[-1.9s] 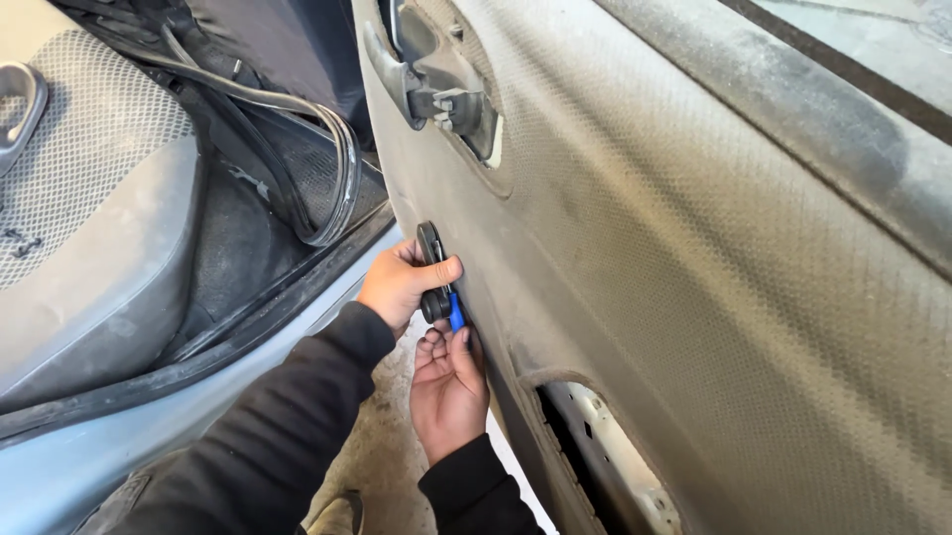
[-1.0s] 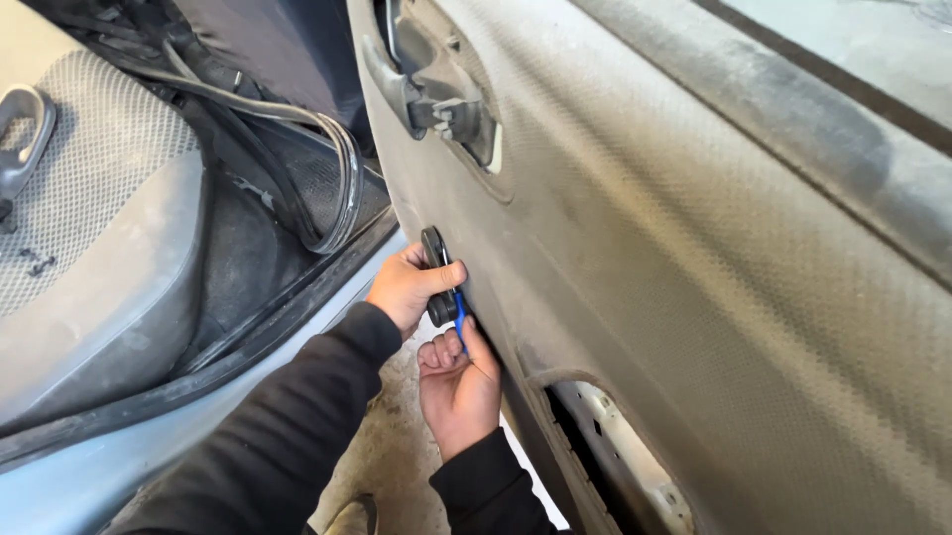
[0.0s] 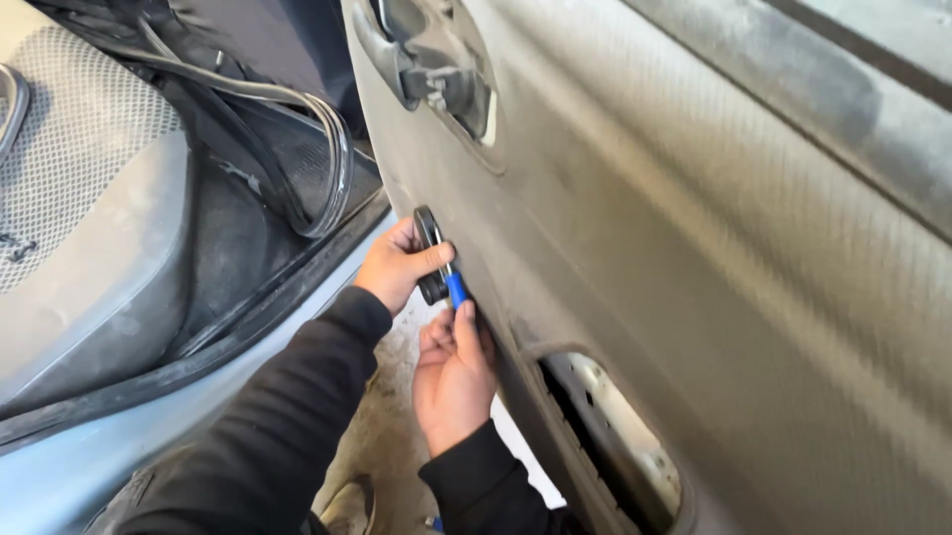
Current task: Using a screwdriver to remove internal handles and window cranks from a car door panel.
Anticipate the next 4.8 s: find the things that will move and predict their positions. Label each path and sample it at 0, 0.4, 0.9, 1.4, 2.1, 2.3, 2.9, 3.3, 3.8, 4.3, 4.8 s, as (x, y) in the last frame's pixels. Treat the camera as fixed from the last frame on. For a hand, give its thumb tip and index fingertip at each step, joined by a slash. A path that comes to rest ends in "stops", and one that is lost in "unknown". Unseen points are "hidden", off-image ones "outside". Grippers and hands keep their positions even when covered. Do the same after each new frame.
blue-handled screwdriver with metal cap: (455, 287) (452, 291) (448, 293) (446, 290) (446, 289) (445, 290) (452, 297) (450, 295) (449, 288) (444, 269) (471, 312)
car door with grey panel: (607, 259) (607, 259) (607, 259) (607, 259) (607, 259) (607, 259) (607, 259) (607, 259) (607, 259) (607, 259) (636, 258)
right hand: (470, 306)/(459, 308) (463, 305)/(451, 311) (461, 311)/(454, 331) (460, 308)/(450, 316) (458, 301)/(453, 326) (457, 304)/(454, 329) (470, 310)/(461, 340) (463, 303)/(461, 326) (460, 293)/(461, 317) (448, 275)/(448, 291) (486, 327)/(476, 358)

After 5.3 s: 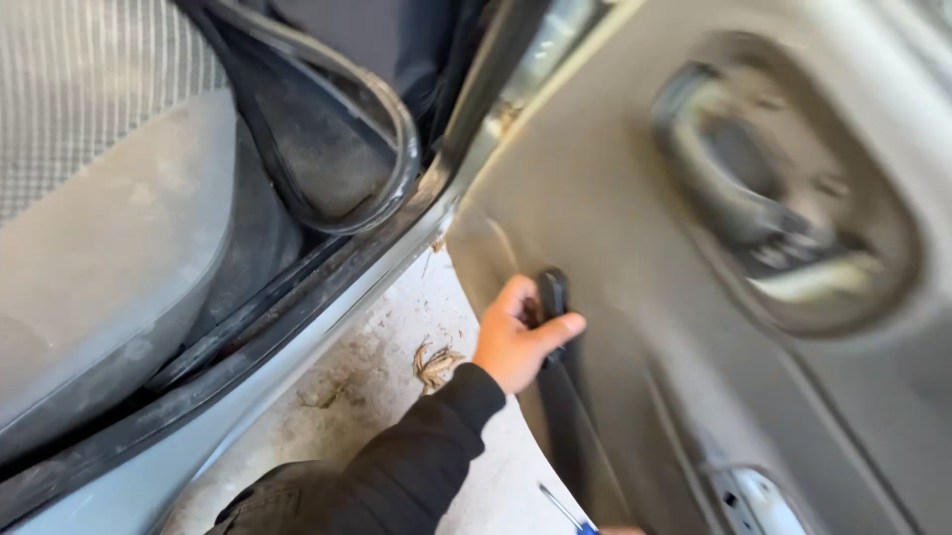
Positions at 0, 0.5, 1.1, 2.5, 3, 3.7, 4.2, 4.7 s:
black window crank handle: (553, 309) (549, 320) (545, 316) (574, 311) (576, 325) outside outside outside
blue-handled screwdriver with metal cap: hidden hidden (546, 241) hidden hidden outside outside outside
car door with grey panel: (766, 379) (793, 399) stops
left hand: (577, 318)/(547, 312) (570, 333)/(532, 324) (566, 334)/(530, 323) (599, 312)/(562, 314) (598, 319)/(574, 309) outside outside outside

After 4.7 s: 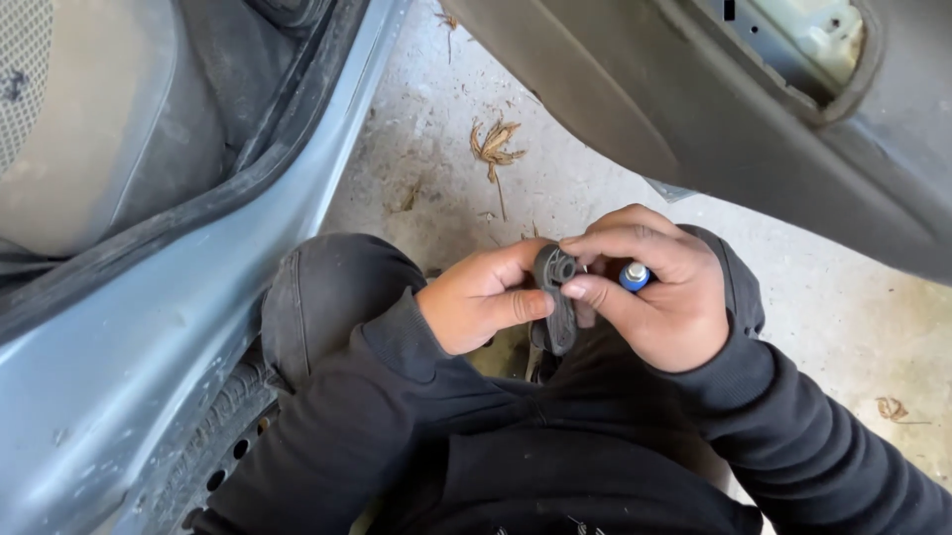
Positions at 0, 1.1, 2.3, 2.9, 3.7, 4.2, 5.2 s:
black window crank handle: (556, 294) (548, 294) (576, 287) (622, 322) (624, 279) (626, 296) (555, 298)
blue-handled screwdriver with metal cap: (634, 278) (658, 244) (761, 311) (786, 305) (751, 284) (700, 305) (688, 273)
left hand: (555, 301)/(581, 283) (556, 281)/(587, 291) (571, 282)/(584, 246) (611, 336)/(634, 298) (619, 296)/(628, 262) (622, 303)/(630, 281) (548, 270)/(571, 273)
right hand: (574, 282)/(568, 250) (599, 288)/(615, 274) (666, 308)/(664, 294) (688, 309)/(689, 299) (675, 255)/(671, 239) (689, 261)/(689, 245) (611, 290)/(605, 242)

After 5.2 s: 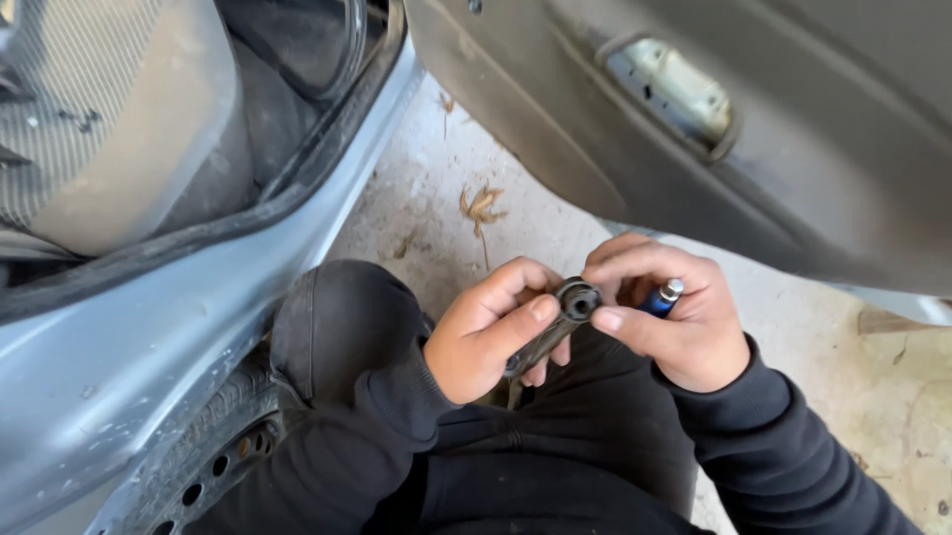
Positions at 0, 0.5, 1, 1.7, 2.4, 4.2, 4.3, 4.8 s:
black window crank handle: (553, 322) (592, 332) (605, 354) (591, 350) (569, 345) hidden hidden (65, 146)
blue-handled screwdriver with metal cap: (660, 300) (589, 298) (692, 385) (669, 359) (630, 316) hidden (560, 300) (732, 479)
small black ring washer: hidden (455, 297) hidden hidden (423, 315) hidden hidden (101, 160)
left hand: (548, 297)/(566, 303) (418, 271)/(399, 234) (356, 371)/(360, 368) (413, 400)/(417, 396) (411, 310)/(422, 301) (133, 73)/(113, 60) (143, 68)/(107, 71) (570, 176)/(554, 179)
right hand: (600, 316)/(594, 276) (553, 316)/(559, 287) (655, 374)/(664, 368) (721, 340)/(725, 335) (591, 302)/(592, 272) unknown

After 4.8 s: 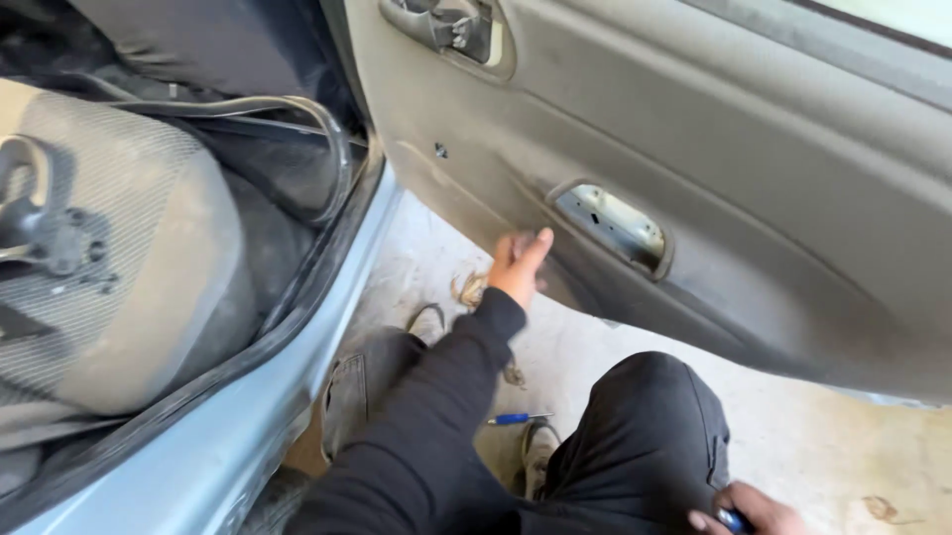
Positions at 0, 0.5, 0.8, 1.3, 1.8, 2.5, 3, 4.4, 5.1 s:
blue-handled screwdriver with metal cap: (729, 520) (691, 479) (632, 395) hidden hidden outside outside (743, 395) (745, 393)
blue-handled Phillips screwdriver: (518, 419) (496, 419) (488, 419) (478, 419) (533, 431) (731, 471) (808, 515) (714, 358) (715, 357)
left hand: (544, 233)/(530, 235) (520, 266)/(535, 266) (513, 267)/(530, 271) (515, 334)/(505, 333) (496, 336)/(491, 335) outside/(793, 511) (849, 527)/(831, 510) (696, 314)/(688, 312) (701, 315)/(694, 313)
right hand: (694, 513)/(719, 500) (664, 479)/(671, 462) (617, 395)/(616, 375) (608, 453)/(615, 445) unknown

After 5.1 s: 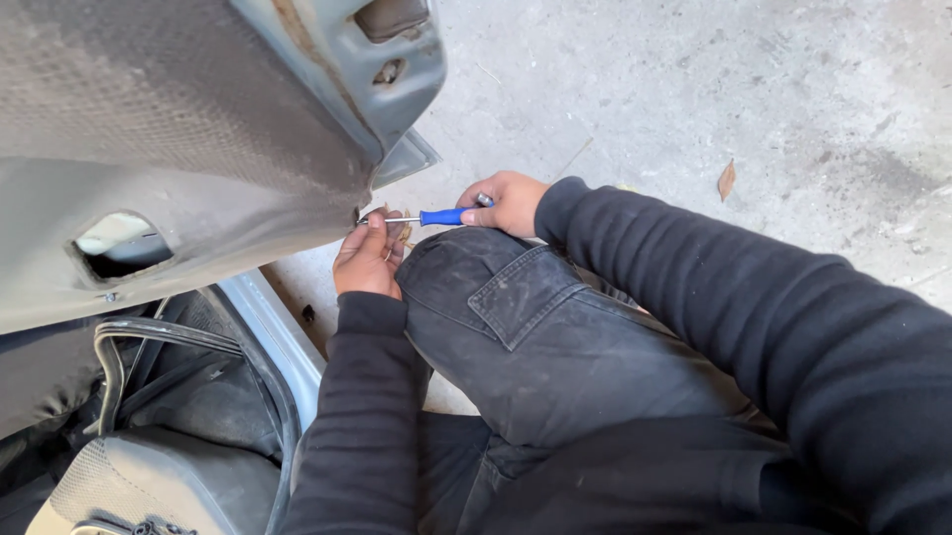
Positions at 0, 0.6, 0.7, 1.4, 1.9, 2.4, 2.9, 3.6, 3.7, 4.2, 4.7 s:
blue-handled screwdriver with metal cap: (485, 199) (450, 212) hidden hidden hidden hidden hidden hidden hidden hidden hidden
left hand: (376, 217)/(381, 213) (404, 212)/(408, 212) (405, 214)/(408, 216) (397, 216)/(398, 215) (382, 213)/(391, 212) (377, 214)/(386, 212) (376, 215)/(384, 214) stops
right hand: (465, 220)/(459, 215) (459, 231)/(454, 213) (459, 236)/(450, 218) (460, 235)/(450, 220) (464, 231)/(448, 204) (475, 231)/(455, 222) (462, 229)/(444, 213) (461, 232)/(446, 218) (459, 229)/(447, 207) (466, 230)/(449, 208) (448, 230)/(429, 206)

